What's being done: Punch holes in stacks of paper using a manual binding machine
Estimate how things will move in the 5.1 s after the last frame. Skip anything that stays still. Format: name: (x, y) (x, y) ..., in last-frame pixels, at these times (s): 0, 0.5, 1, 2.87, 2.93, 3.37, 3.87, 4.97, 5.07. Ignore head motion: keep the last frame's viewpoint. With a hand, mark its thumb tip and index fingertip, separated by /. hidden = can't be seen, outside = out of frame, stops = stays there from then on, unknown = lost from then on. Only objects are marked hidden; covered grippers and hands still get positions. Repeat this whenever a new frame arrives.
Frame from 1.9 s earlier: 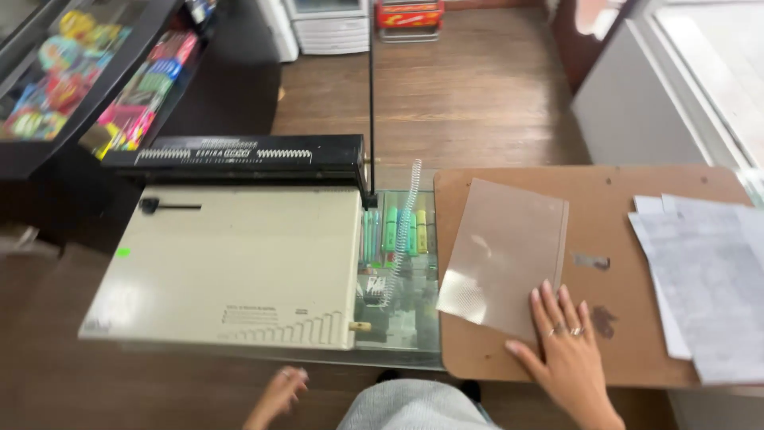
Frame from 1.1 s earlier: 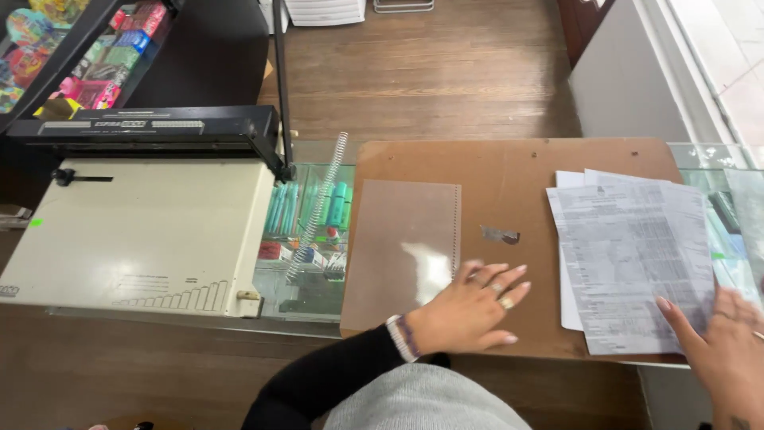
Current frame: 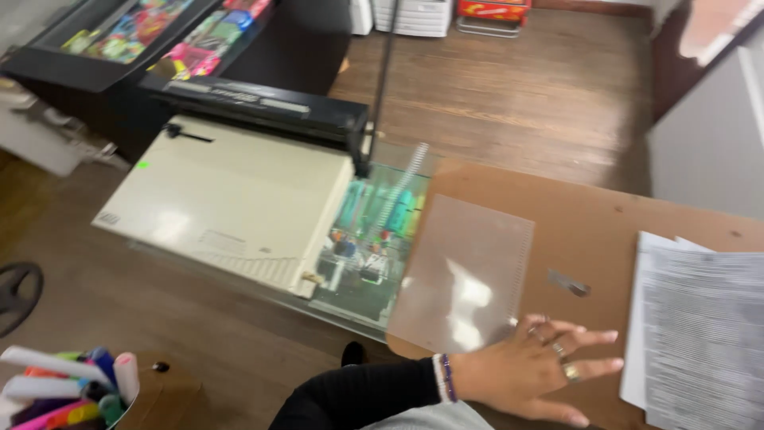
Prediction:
printed form sheets with header: hidden (361, 144) (215, 165) (198, 145) (196, 149) (196, 150) (202, 161) (206, 165) (207, 165)
black binding machine lever: (383, 72) (383, 72) (383, 72) (383, 72) (388, 16) (365, 7) hidden hidden hidden
left hand: (579, 421)/(612, 361) (228, 267)/(224, 230) (208, 227)/(211, 191) (243, 188)/(242, 148) (242, 189)/(240, 148) (245, 192)/(240, 149) (245, 198)/(243, 157) stops

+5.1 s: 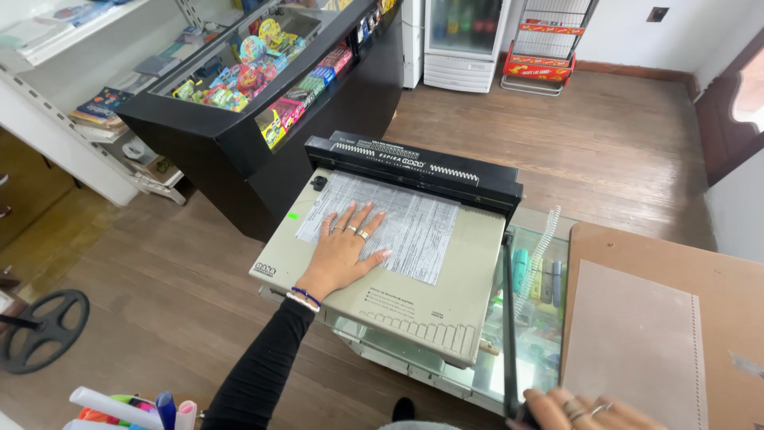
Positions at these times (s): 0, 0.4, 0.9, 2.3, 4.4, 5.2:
printed form sheets with header: (381, 225) (384, 226) (388, 227) (449, 316) (593, 299) (593, 299)
black binding machine lever: hidden (568, 150) (561, 96) (535, 104) stops
left hand: (389, 252)/(382, 212) (391, 252)/(385, 212) (394, 250)/(386, 211) (416, 341)/(455, 327) (452, 381)/(470, 331) (330, 203)/(330, 190)

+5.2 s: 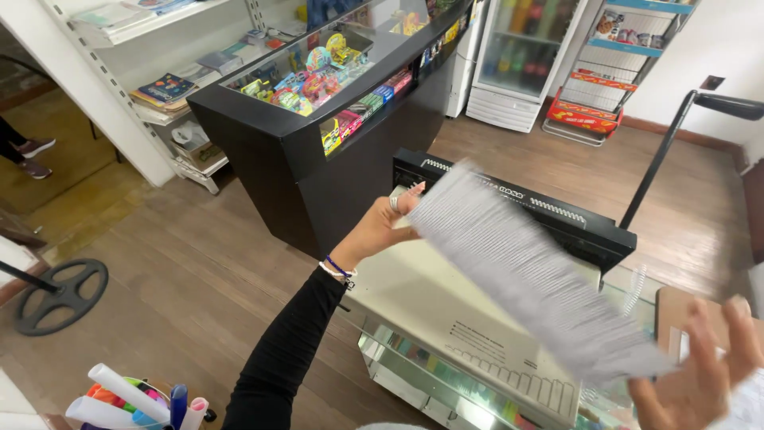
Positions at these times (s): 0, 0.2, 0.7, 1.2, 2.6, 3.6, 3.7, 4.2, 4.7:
densely printed form sheets: (531, 275) (479, 309) (480, 287) (477, 280) (476, 260) (463, 261) stops
black binding machine lever: (657, 158) (657, 158) (657, 158) (657, 158) (657, 158) (657, 158) (657, 158) (663, 164) (667, 169)
left hand: (427, 233)/(430, 220) (419, 247)/(410, 253) (408, 261)/(418, 244) (426, 315)/(421, 256) (423, 270)/(419, 230) (463, 291)/(441, 240) (465, 290)/(443, 240) (466, 298)/(450, 241) (468, 295)/(454, 244)
right hand: (624, 381)/(676, 330) (557, 381)/(562, 312) (479, 406)/(498, 334) (485, 385)/(484, 330) (534, 337)/(550, 290) (548, 325)/(564, 275) (655, 254)/(689, 205) unknown

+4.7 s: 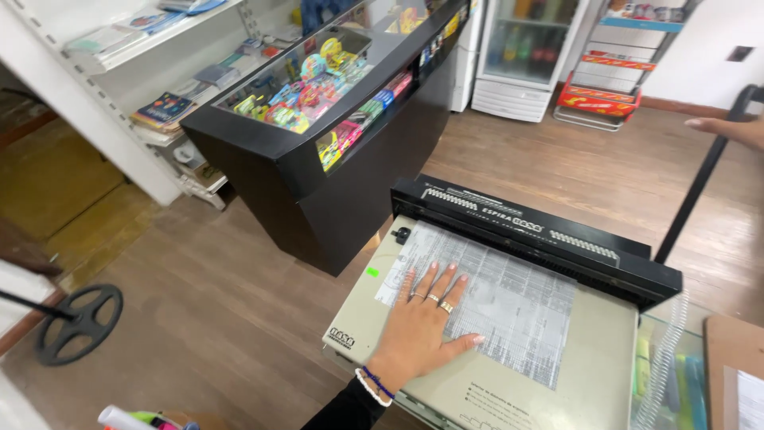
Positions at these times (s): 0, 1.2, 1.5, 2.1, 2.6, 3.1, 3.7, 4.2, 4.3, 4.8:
densely printed form sheets: (480, 301) (469, 287) (469, 289) (474, 298) (478, 310) (466, 372) outside outside outside outside
black binding machine lever: (704, 171) hidden hidden outside (687, 192) (697, 199) stops
left hand: (482, 339)/(463, 277) (478, 329)/(464, 271) (474, 329)/(463, 272) (481, 340)/(466, 278) (483, 354)/(467, 286) (419, 422)/(457, 364) outside/(621, 427) outside/(603, 399) outside/(595, 392) (547, 418)/(564, 366)

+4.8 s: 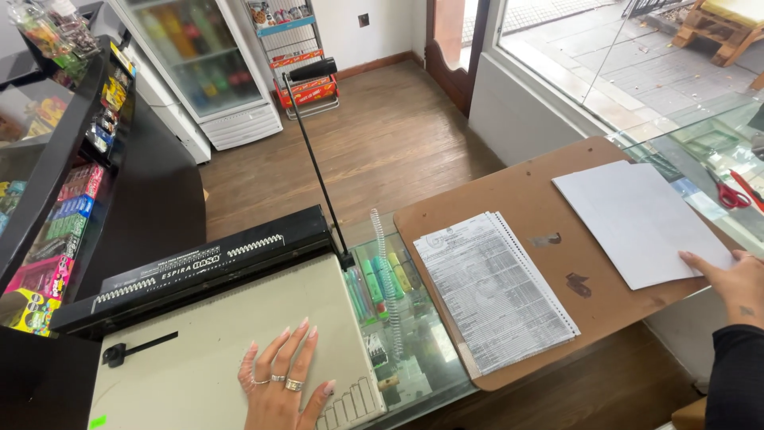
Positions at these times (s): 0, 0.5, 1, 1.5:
white sheets with large lettering: (639, 223) (640, 225) (664, 226) outside
left hand: (331, 381)/(314, 335) (330, 379)/(311, 332) (334, 379)/(316, 331) (320, 408)/(278, 387)
right hand: (681, 252)/(739, 249) (688, 261)/(703, 251) (719, 225)/(756, 220) (577, 349)/(549, 318)

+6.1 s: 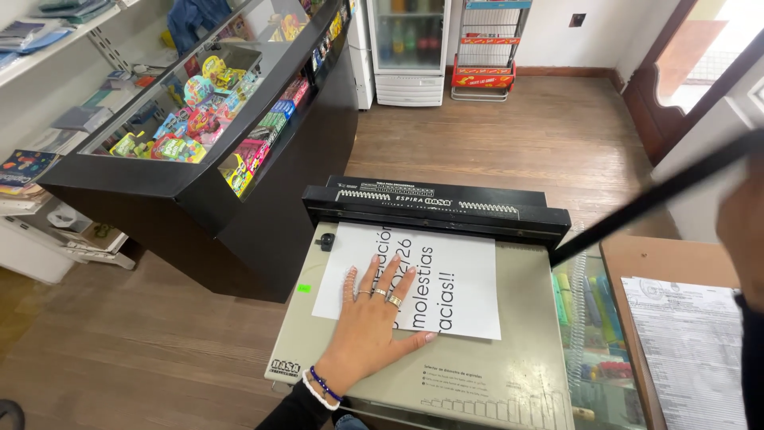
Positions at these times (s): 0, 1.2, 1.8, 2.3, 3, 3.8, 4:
white sheets with large lettering: (408, 279) (488, 338) (727, 382) (734, 396) stops
black binding machine lever: (651, 201) (564, 130) stops
left hand: (435, 335)/(413, 269) (490, 415)/(491, 352) (518, 421)/(532, 348) (512, 419)/(522, 346) (512, 412)/(526, 345) stops
right hand: (743, 119)/(743, 96) (607, 405)/(559, 309) outside/(723, 419) outside outside outside outside

